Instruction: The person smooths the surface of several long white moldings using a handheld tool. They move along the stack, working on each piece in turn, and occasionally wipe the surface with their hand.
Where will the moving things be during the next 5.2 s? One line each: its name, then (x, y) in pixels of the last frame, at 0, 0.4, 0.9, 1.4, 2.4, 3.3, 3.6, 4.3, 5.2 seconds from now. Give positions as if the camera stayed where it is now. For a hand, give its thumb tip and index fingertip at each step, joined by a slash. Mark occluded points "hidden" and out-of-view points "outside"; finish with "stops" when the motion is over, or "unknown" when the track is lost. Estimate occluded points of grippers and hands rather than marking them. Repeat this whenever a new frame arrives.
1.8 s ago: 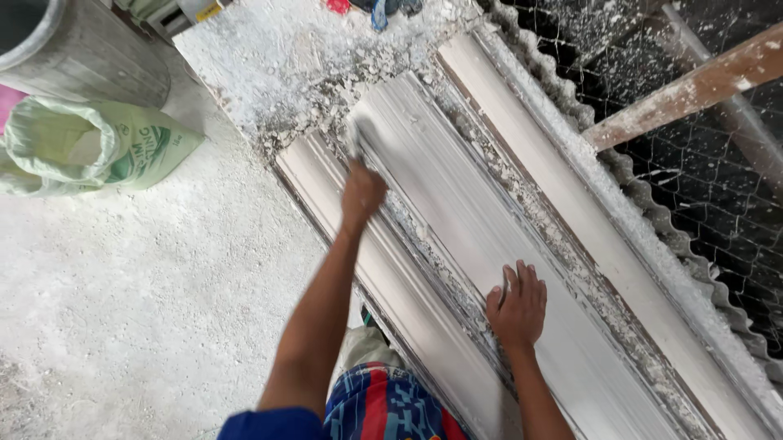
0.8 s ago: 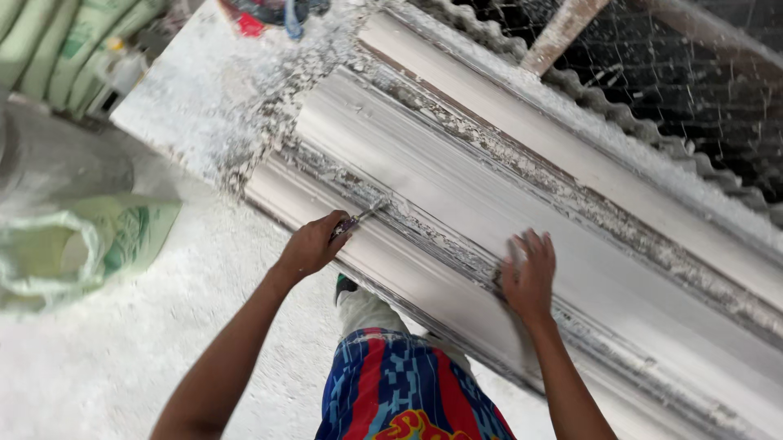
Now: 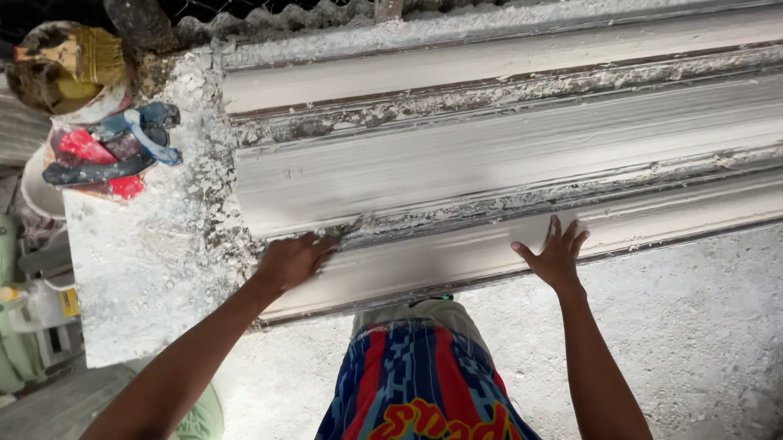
metal putty knife: (338, 232) (414, 225) (403, 230) (398, 226) (513, 206) (533, 192) (574, 189) (642, 178) (614, 189)
left hand: (339, 253)/(345, 239) (408, 238)/(418, 225) (395, 240)/(403, 226) (396, 241)/(400, 226) (508, 220)/(514, 207) (527, 211)/(527, 199) (564, 201)/(568, 192) (619, 191)/(620, 187) (599, 204)/(598, 199)
right hand: (508, 243)/(556, 210) (510, 243)/(554, 206) (507, 242)/(553, 205) (508, 245)/(554, 208) (510, 243)/(559, 205) (610, 234)/(639, 210) (626, 221)/(683, 193) (631, 225)/(685, 199) (639, 225)/(697, 198)

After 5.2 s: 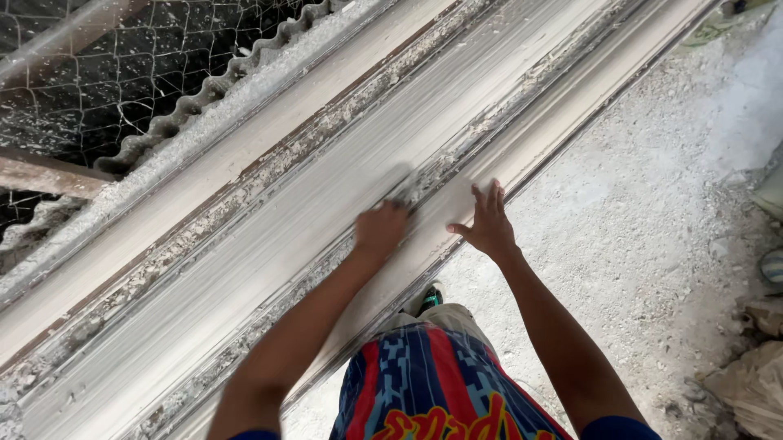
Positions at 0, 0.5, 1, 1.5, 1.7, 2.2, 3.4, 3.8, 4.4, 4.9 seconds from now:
metal putty knife: (405, 202) (466, 156) (414, 186) (418, 181) (423, 172) (469, 140) (446, 151) (559, 65) (587, 39) (538, 78)
left hand: (398, 224)/(399, 217) (463, 170)/(456, 166) (409, 212)/(412, 194) (418, 192)/(419, 181) (425, 185)/(429, 168) (458, 156)/(469, 138) (451, 167)/(456, 150) (560, 80)/(550, 72) (583, 60)/(577, 53) (540, 95)/(540, 81)
right hand: (437, 227)/(473, 173) (439, 226)/(475, 172) (436, 234)/(466, 189) (544, 123)/(553, 127) (541, 115)/(566, 79) (547, 115)/(573, 76) (607, 64)/(630, 16) (617, 54)/(649, 7) (623, 47)/outside (617, 57)/(649, 13)

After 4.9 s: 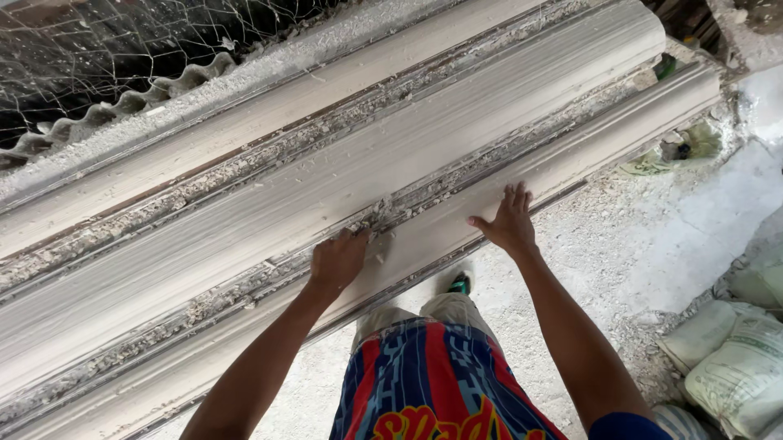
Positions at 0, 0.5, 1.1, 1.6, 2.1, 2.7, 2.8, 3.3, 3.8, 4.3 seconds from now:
metal putty knife: (369, 222) (465, 175) (464, 176) (457, 183) (493, 163) (559, 129) (555, 132) (566, 123) (549, 134) (579, 115)
left hand: (366, 242)/(371, 226) (457, 195)/(461, 182) (466, 185)/(468, 175) (455, 191)/(459, 182) (493, 176)/(493, 170) (557, 146)/(559, 132) (553, 141)/(557, 131) (568, 130)/(557, 137) (554, 144)/(558, 131) (585, 127)/(582, 120)
right hand: (462, 218)/(512, 177) (492, 206)/(507, 183) (528, 166)/(556, 123) (532, 163)/(564, 122) (536, 162)/(570, 120) (578, 149)/(597, 117) (605, 125)/(623, 99) (642, 91)/(649, 69) (633, 114)/(651, 79) (628, 123)/(648, 80)

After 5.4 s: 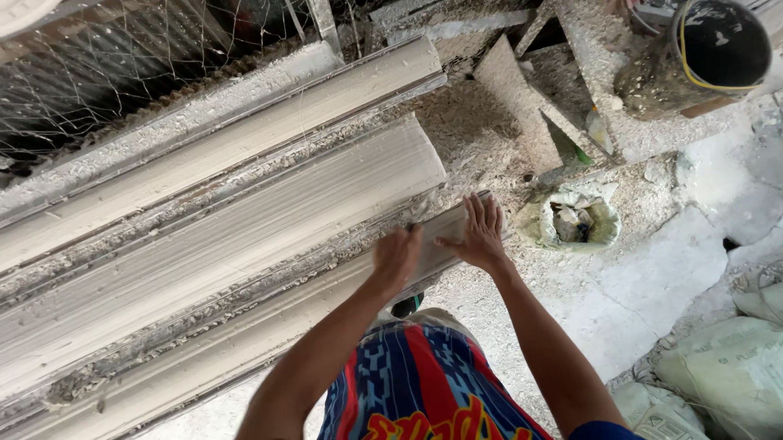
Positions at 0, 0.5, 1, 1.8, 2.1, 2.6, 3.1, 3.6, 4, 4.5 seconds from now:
metal putty knife: (414, 225) (435, 219) (397, 225) (296, 379) (285, 357) (287, 388) (252, 379) (265, 389) (254, 383) (252, 408)
left hand: (417, 238)/(419, 228) (420, 240)/(428, 218) (393, 243)/(390, 225) (307, 384)/(307, 374) (294, 351)/(299, 347) (285, 393)/(302, 394) (265, 364)/(262, 365) (274, 402)/(278, 393) (257, 379)/(264, 378) (260, 420)/(275, 414)
right hand: (432, 242)/(468, 191) (435, 244)/(468, 190) (434, 243)/(472, 191) (364, 278)/(355, 256) (353, 345)/(348, 329) (376, 372)/(375, 354) (386, 380)/(382, 360) (387, 374)/(385, 358) (372, 369)/(368, 352) (374, 362)/(371, 345)

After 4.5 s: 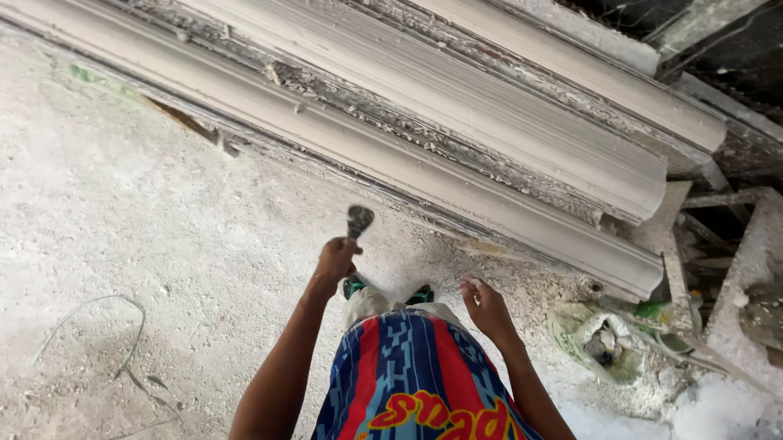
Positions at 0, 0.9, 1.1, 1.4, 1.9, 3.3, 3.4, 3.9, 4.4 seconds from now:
metal putty knife: (356, 229) (329, 197) (344, 211) (343, 235) (305, 250) (57, 131) (4, 115) outside outside
left hand: (356, 241)/(361, 248) (339, 202)/(341, 206) (348, 215)/(349, 220) (348, 242)/(345, 244) (312, 265)/(304, 260) (65, 140)/(78, 148) (12, 126)/(29, 136) outside outside
right hand: (463, 288)/(464, 277) (459, 283)/(459, 271) (455, 278)/(455, 266) (443, 273)/(442, 262) (392, 250)/(401, 256) (98, 83)/(115, 92) (70, 73)/(89, 83) outside outside

